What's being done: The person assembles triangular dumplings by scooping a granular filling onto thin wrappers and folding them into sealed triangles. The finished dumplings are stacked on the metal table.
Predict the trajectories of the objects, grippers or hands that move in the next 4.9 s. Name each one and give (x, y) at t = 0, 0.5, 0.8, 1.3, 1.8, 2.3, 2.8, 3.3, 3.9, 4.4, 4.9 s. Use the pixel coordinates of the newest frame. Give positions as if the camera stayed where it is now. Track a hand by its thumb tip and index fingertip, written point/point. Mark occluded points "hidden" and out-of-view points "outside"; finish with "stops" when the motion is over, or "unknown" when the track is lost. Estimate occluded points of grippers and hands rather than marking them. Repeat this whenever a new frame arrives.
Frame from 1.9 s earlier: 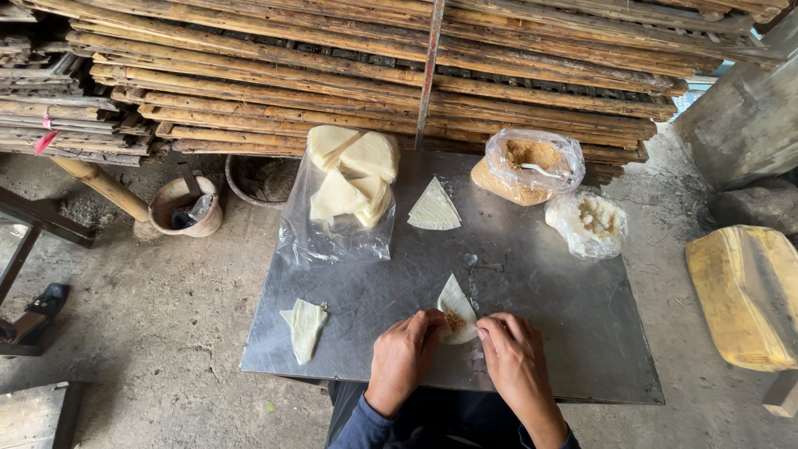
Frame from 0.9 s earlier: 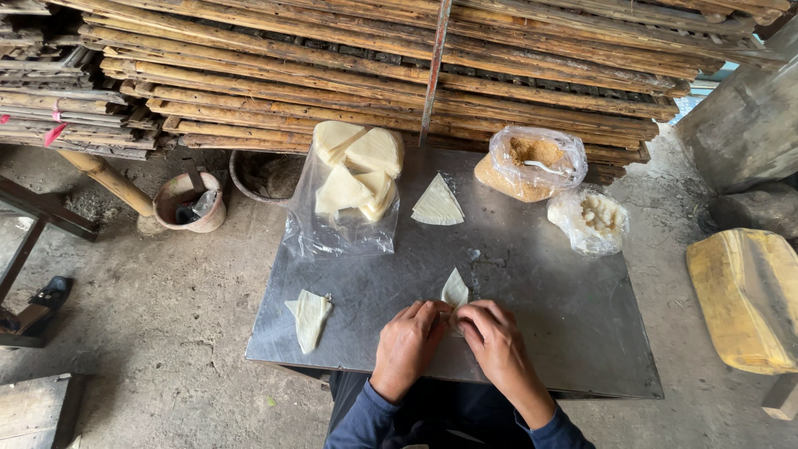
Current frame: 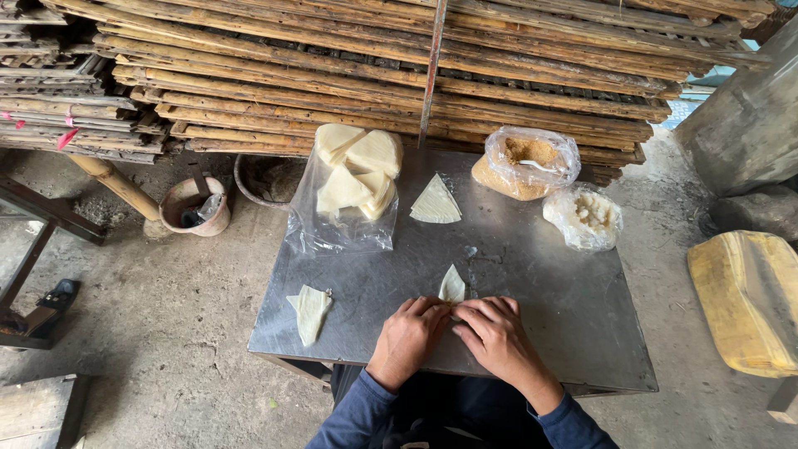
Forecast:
left hand: (444, 320)/(445, 308) (445, 311)/(447, 300) (446, 298)/(448, 292) (445, 294)/(444, 281) (444, 306)/(446, 295) (445, 300)/(447, 294) (444, 295)/(443, 290) (443, 298)/(441, 293) (445, 300)/(440, 294) (447, 292)/(444, 286) (445, 287)/(443, 281)
right hand: (459, 326)/(458, 311) (462, 313)/(459, 300) (464, 299)/(461, 294) (463, 299)/(465, 287) (454, 310)/(455, 303) (453, 310)/(456, 301) (451, 306)/(454, 295) (455, 305)/(456, 296) (452, 305)/(454, 297) (455, 299)/(455, 291) (454, 298)/(456, 288)

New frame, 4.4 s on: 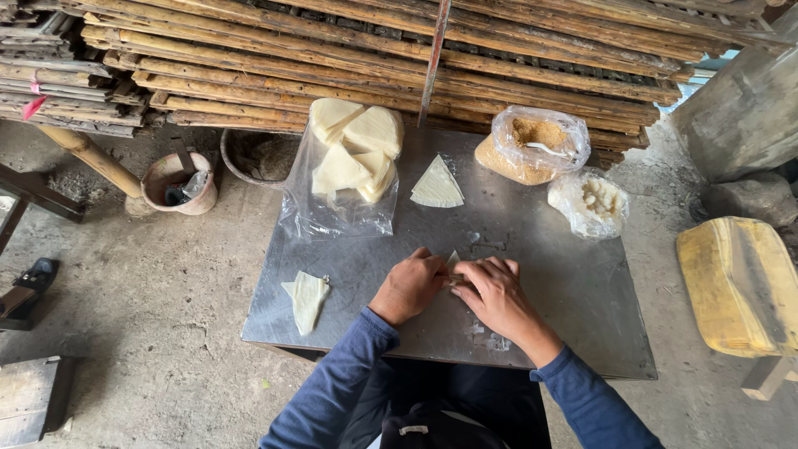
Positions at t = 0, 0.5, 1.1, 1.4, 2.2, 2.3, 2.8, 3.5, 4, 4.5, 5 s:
thin wrapper with granular filling: (453, 271) (452, 268) (453, 265) (454, 261) (451, 242) (453, 246) (451, 253) (454, 220) (460, 290) hidden hidden
left hand: (449, 278)/(445, 273) (446, 274)/(444, 267) (446, 266)/(441, 259) (449, 268)/(444, 263) (426, 250)/(428, 240) (426, 249)/(427, 239) (426, 251)/(428, 242) (426, 250)/(425, 242) (425, 251)/(425, 242) (422, 211)/(412, 211) (418, 190)/(406, 187)
right hand: (457, 286)/(457, 277) (455, 285)/(457, 274) (459, 279)/(459, 270) (459, 273)/(459, 265) (442, 262)/(459, 220) (443, 268)/(460, 224) (442, 283)/(459, 236) (460, 230)/(458, 213) (481, 298)/(471, 289) (455, 343)/(459, 333) (461, 373)/(459, 360)

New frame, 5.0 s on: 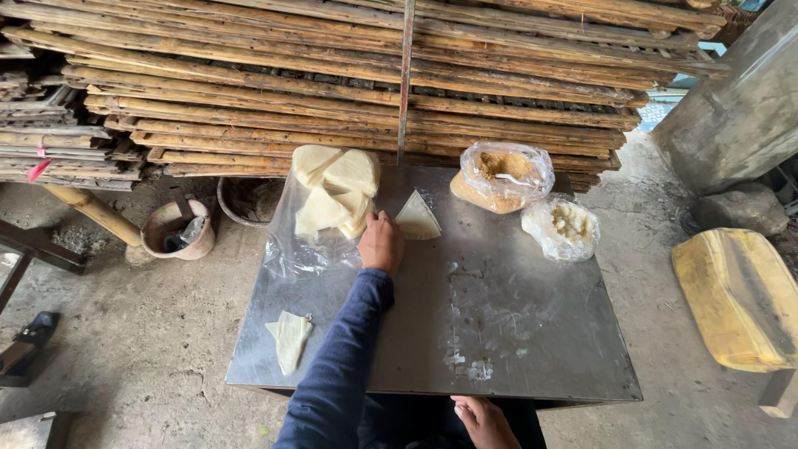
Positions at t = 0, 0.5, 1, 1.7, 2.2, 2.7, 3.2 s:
thin triangular wrapper: (416, 218) (422, 217) (425, 213) (454, 199) (460, 261) (435, 304) (440, 314)
left hand: (399, 224)/(388, 221) (414, 214)/(401, 201) (419, 206)/(411, 202) (408, 228)/(407, 221) (421, 271)/(421, 273) (419, 309)/(415, 299) (420, 320)/(414, 303)
right hand: (456, 404)/(453, 391) (453, 441)/(448, 429) (435, 251)/(447, 222) (456, 187)/(460, 185) (462, 282)/(453, 267) (428, 343)/(423, 319) (526, 198)/(524, 180)

